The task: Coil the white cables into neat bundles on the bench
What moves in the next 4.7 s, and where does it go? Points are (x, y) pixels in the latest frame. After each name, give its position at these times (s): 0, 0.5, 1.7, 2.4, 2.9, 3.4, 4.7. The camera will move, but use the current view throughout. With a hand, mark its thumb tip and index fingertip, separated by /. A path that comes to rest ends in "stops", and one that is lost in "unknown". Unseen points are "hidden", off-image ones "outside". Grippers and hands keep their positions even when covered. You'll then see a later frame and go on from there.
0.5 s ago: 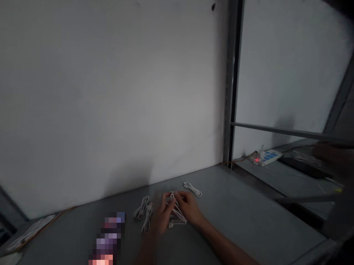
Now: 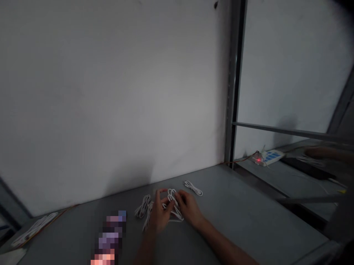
white USB cable: (173, 205) (170, 206) (175, 215) (172, 214) (166, 207) (172, 210) (177, 201)
left hand: (175, 200)/(167, 192) (166, 198)/(161, 190) (173, 207)/(175, 207) (169, 196)/(168, 204) (163, 190)/(163, 203) (169, 205)/(170, 197) unknown
right hand: (174, 192)/(177, 203) (177, 193)/(179, 196) (178, 205)/(177, 208) (167, 204)/(172, 219) (168, 197)/(162, 229) (169, 197)/(166, 211) (173, 189)/(168, 206)

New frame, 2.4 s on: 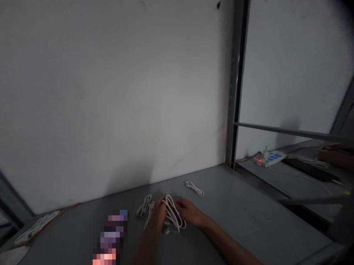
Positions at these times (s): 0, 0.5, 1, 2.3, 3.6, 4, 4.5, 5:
white USB cable: (173, 213) (168, 207) (174, 209) (178, 201) (170, 197) (172, 194) (171, 192) (171, 191)
left hand: (170, 196)/(169, 204) (164, 190)/(164, 203) (171, 205)/(172, 197) unknown
right hand: (169, 204)/(173, 219) (169, 197)/(163, 229) (171, 197)/(168, 211) (174, 189)/(169, 206) (167, 203)/(173, 208) (173, 198)/(178, 203) (177, 192)/(178, 195) (181, 186)/(180, 192)

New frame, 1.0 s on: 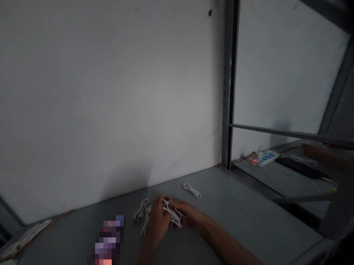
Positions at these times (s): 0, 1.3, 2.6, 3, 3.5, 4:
white USB cable: (172, 212) (177, 203) (169, 199) (171, 197) (170, 195) (170, 194)
right hand: (169, 200)/(166, 214) (173, 191)/(168, 209) (166, 205)/(171, 210) (171, 200)/(176, 205) (175, 194)/(176, 197) (179, 188)/(178, 194)

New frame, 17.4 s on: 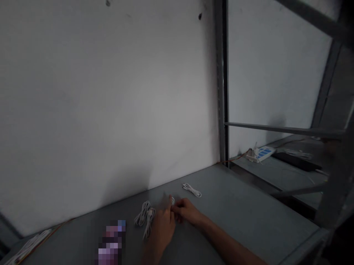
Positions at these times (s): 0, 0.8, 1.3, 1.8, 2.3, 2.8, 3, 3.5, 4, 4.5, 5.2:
left hand: (171, 212)/(170, 198) (171, 206)/(169, 198) (171, 205)/(173, 202) (172, 206)/(172, 198) (172, 210)/(173, 199) (171, 210)/(173, 199) (172, 211)/(172, 198) (173, 212)/(175, 198) (173, 211)/(173, 197) (173, 213)/(173, 198) (174, 213)/(175, 206)
right hand: (168, 207)/(174, 215) (170, 205)/(174, 213) (172, 203)/(176, 210) (174, 203)/(176, 209) (171, 197)/(175, 211) (173, 203)/(176, 210) (174, 204)/(176, 209) (175, 204)/(177, 209) (176, 206)/(175, 210) stops

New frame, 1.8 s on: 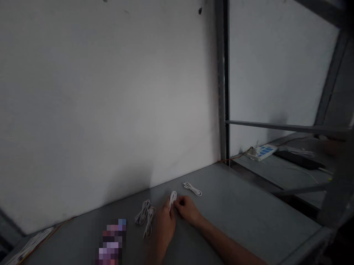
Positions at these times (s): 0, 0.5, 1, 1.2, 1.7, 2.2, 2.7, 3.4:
left hand: (171, 206)/(172, 197) (171, 209)/(172, 199) (171, 210)/(173, 199) (172, 211)/(172, 198) (172, 212)/(174, 198) (173, 211)/(173, 197) (173, 213)/(173, 198) (173, 213)/(174, 206)

